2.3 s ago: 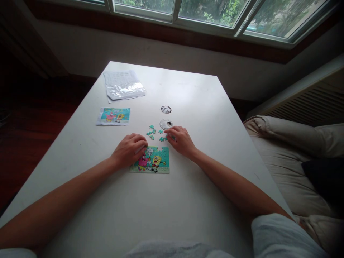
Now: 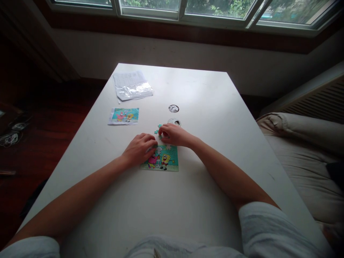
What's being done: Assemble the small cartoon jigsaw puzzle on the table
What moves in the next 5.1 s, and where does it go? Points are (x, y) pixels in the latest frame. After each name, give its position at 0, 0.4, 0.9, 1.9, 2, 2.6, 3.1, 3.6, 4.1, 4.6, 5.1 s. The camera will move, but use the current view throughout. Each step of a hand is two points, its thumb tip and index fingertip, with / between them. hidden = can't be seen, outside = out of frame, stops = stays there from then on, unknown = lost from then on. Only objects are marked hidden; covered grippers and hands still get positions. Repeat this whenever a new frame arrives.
partly assembled cartoon jigsaw puzzle: (161, 158) (161, 158) (161, 158) (161, 158) (161, 158) (161, 158) (156, 154) stops
teal puzzle piece: (160, 125) (160, 125) (160, 125) (164, 127) (164, 127) (166, 128) (162, 138) (161, 139) (162, 140) stops
left hand: (155, 149)/(158, 146) (155, 149)/(158, 146) (155, 148)/(160, 143) (154, 144)/(158, 138) (153, 144)/(157, 139) (157, 150)/(161, 147) (152, 149)/(158, 147) stops
right hand: (164, 139)/(161, 136) (168, 131)/(165, 132) (168, 126)/(160, 125) (165, 128)/(164, 126) (166, 128)/(164, 126) (167, 128)/(168, 127) (165, 138)/(161, 135) (163, 140)/(160, 140) (166, 140)/(162, 141) (164, 138)/(161, 141) (164, 142)/(165, 140)

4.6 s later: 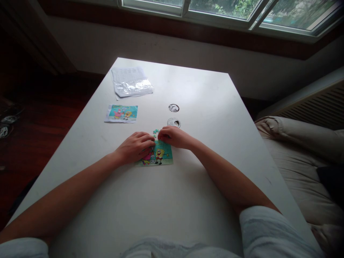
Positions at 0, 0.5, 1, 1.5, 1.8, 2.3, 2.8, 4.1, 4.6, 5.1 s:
partly assembled cartoon jigsaw puzzle: (154, 153) (152, 153) (152, 154) (152, 153) (155, 153) (159, 157) (159, 157) (174, 164) (176, 158) (177, 158)
teal puzzle piece: (162, 130) (162, 130) (162, 130) (162, 130) (162, 130) (162, 130) (173, 131) (165, 131) (165, 134) (164, 134)
left hand: (150, 148)/(155, 147) (151, 149)/(155, 146) (152, 149)/(156, 146) (153, 148)/(156, 146) (153, 148)/(158, 145) (153, 148)/(157, 146) (149, 146)/(151, 143) (166, 180)/(172, 176) (171, 196)/(174, 179) (169, 192)/(175, 178)
right hand: (163, 139)/(160, 141) (163, 142)/(164, 140) (161, 145)/(164, 142) (162, 142)/(164, 141) (170, 127)/(170, 128) (182, 128)/(183, 129) (175, 137)/(173, 134) (167, 131)/(166, 130) (166, 135)/(165, 134) (165, 136)/(162, 134)

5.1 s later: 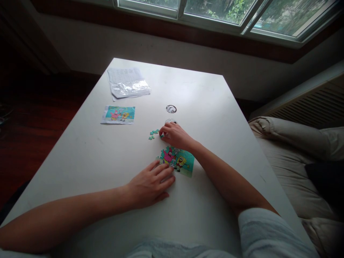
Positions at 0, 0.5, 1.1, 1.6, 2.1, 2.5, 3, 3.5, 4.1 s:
teal puzzle piece: (162, 135) (161, 140) (156, 148) (157, 148) (156, 148) (157, 146) hidden hidden hidden
left hand: (168, 194)/(174, 180) (167, 193)/(174, 179) (163, 181)/(170, 172) (163, 180)/(169, 172) (163, 180)/(169, 172) (162, 179)/(169, 171) (158, 165)/(164, 157) (160, 169)/(165, 159) (158, 169)/(162, 163)
right hand: (163, 137)/(160, 136) (164, 142)/(162, 140) (157, 147)/(157, 147) (155, 148)/(156, 148) (155, 146)/(156, 148) (157, 146)/(158, 145) (160, 136)/(162, 137) (171, 120)/(172, 123) (168, 125)/(168, 127)

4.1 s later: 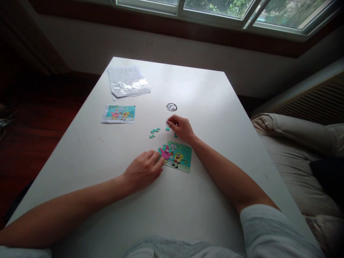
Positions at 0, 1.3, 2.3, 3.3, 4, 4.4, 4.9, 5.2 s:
teal puzzle piece: (153, 131) (153, 131) (153, 131) (153, 131) (153, 132) (157, 133) (157, 137) (160, 144)
left hand: (159, 167)/(163, 161) (164, 177)/(170, 169) (164, 175)/(166, 171) (165, 175)/(167, 171) (166, 176)/(168, 171) (163, 171)/(166, 166) stops
right hand: (168, 123)/(169, 125) (166, 127)/(162, 128) (186, 134)/(187, 133) (173, 128)/(170, 128) (157, 135)/(153, 132) (161, 133)/(158, 132) (160, 137)/(159, 138) (162, 143)/(159, 145)

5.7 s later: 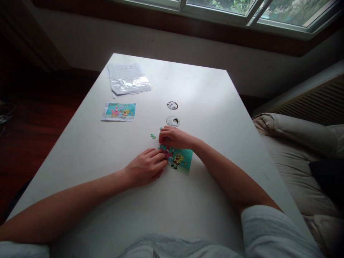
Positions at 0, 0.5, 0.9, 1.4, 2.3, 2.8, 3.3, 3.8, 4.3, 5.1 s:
teal puzzle piece: (166, 130) (166, 130) (166, 130) (166, 130) (166, 130) (167, 129) (161, 136) (160, 139) (160, 139) (158, 141)
right hand: (163, 143)/(162, 145) (162, 143)/(166, 141) (162, 141)/(167, 141) (160, 142)/(167, 143) (175, 132)/(175, 130) (168, 131)/(164, 129) (163, 136)/(162, 134) (167, 139)/(163, 139) (159, 138)/(163, 138) (161, 141)/(158, 141)

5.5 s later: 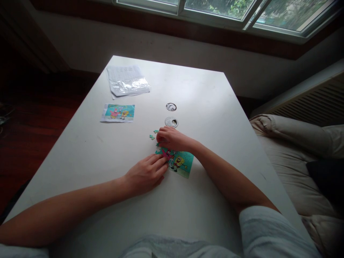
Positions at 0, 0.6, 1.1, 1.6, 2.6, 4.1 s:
teal puzzle piece: hidden (166, 130) (166, 130) (167, 130) (167, 130) (159, 144)
right hand: (161, 144)/(160, 143) (160, 146)/(158, 149) (158, 146)/(157, 150) (160, 146)/(159, 146) (169, 131)/(166, 129) (160, 143)/(158, 146)

